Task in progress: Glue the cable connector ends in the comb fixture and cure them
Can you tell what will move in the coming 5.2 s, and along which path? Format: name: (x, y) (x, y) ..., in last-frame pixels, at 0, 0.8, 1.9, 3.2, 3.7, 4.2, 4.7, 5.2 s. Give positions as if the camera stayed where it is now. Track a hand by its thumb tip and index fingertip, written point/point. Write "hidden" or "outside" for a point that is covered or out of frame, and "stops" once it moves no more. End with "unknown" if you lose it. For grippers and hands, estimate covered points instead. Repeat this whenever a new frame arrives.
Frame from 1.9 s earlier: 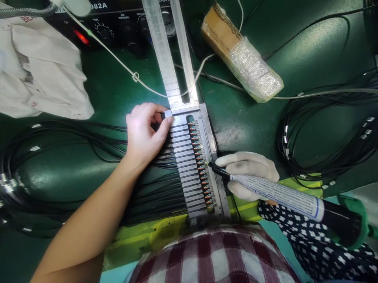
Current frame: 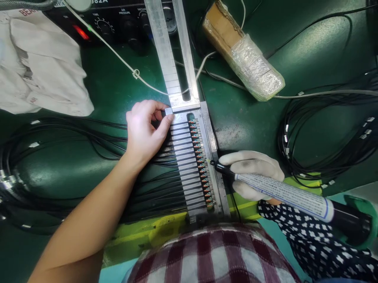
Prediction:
glue syringe with white label: (295, 199) (295, 205) (293, 201) (297, 213) (298, 212) (298, 209) (297, 218) (299, 219)
right hand: (231, 178)/(231, 173) (228, 184)/(230, 182) (228, 180)/(230, 181) (231, 187)/(230, 187) (232, 187)/(231, 188) (231, 187)/(232, 184) (231, 193)/(231, 193) (231, 194)/(232, 192)

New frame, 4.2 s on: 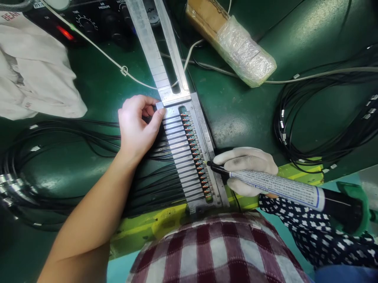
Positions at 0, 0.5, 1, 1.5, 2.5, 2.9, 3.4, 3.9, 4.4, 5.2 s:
glue syringe with white label: (289, 190) (290, 199) (292, 200) (292, 200) (293, 209) (293, 210) (293, 208) (292, 207) (303, 224) (297, 219)
right hand: (224, 175)/(224, 171) (225, 181)/(225, 180) (225, 182)/(226, 180) (225, 182)/(225, 181) (227, 190)/(228, 187) (227, 189)/(228, 187) (227, 187)/(228, 187) (226, 186)/(227, 186) (232, 197)/(234, 196) (230, 195)/(231, 194)

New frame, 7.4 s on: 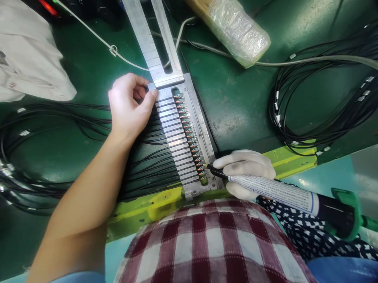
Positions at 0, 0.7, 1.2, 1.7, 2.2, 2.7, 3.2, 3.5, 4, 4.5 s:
glue syringe with white label: (286, 193) (288, 194) (286, 192) (292, 207) (288, 203) (290, 205) (290, 205) (289, 204) (288, 202) (292, 218)
right hand: (224, 176)/(224, 175) (226, 177)/(225, 177) (224, 176)/(223, 175) (228, 186)/(228, 184) (226, 185)/(226, 183) (227, 186)/(227, 183) (227, 184)/(227, 182) (227, 184)/(227, 181) (226, 183)/(226, 182) (228, 193)/(229, 190)

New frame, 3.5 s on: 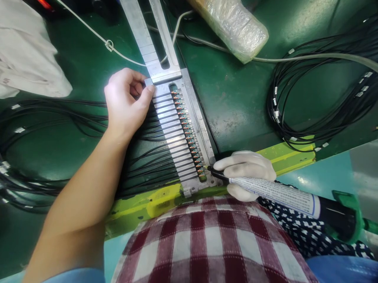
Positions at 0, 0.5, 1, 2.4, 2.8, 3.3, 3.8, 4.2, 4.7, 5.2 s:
glue syringe with white label: (288, 197) (286, 195) (289, 210) (290, 205) (290, 205) (295, 213) (290, 212) (292, 215) (291, 213) (295, 186)
left hand: (150, 92)/(147, 83) (151, 91)/(147, 84) (152, 91)/(147, 84) (152, 92)/(148, 84) (150, 92)/(148, 84) (151, 91)/(147, 84) (161, 87)/(144, 82) (158, 88)/(145, 82) (158, 87)/(146, 83) (153, 90)/(148, 84)
right hand: (225, 179)/(225, 176) (224, 179)/(224, 177) (226, 189)/(227, 185) (227, 187)/(228, 184) (227, 185)/(227, 183) (232, 189)/(232, 190) (227, 192)/(229, 190) (231, 192)/(230, 193) (229, 191)/(230, 190) (250, 188)/(245, 178)

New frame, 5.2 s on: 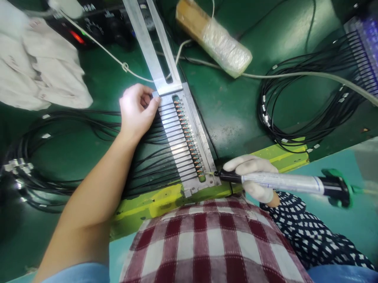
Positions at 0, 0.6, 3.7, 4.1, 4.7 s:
glue syringe with white label: (286, 182) (355, 108) (202, 18) stops
metal comb fixture with hinged lid: (186, 140) (186, 140) (182, 160) (194, 142) (192, 143)
plastic-wrapped cardboard syringe holder: (213, 38) (221, 45) (230, 70) stops
left hand: (158, 102)/(155, 97) (230, 73)/(249, 56) unknown
right hand: (243, 182)/(238, 173) outside/(364, 85) unknown

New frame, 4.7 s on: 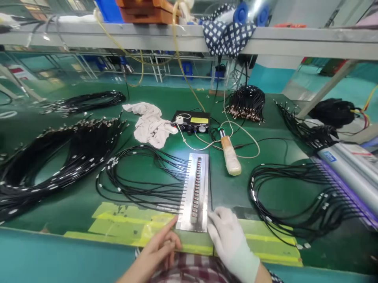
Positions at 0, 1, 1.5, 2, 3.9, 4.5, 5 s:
metal comb fixture with hinged lid: (196, 191) (210, 183) (210, 182) (311, 194) (279, 147) stops
looped bundle of black cables: (139, 179) (153, 182) (142, 187) (204, 174) (235, 138) stops
silver UV curing lamp: (357, 173) (357, 173) (357, 173) (357, 173) (296, 138) (299, 141) (299, 141)
metal comb fixture with hinged lid: (346, 191) (346, 191) (346, 191) (346, 191) hidden (340, 167) (347, 200)
left hand: (177, 237)/(181, 215) (109, 210)/(137, 202) (106, 177)/(116, 179) unknown
right hand: (211, 224)/(206, 222) (223, 198)/(221, 200) (223, 202)/(220, 191) (349, 219)/(336, 212) (302, 122)/(306, 121) (333, 141)/(339, 141) (349, 202)/(376, 209)

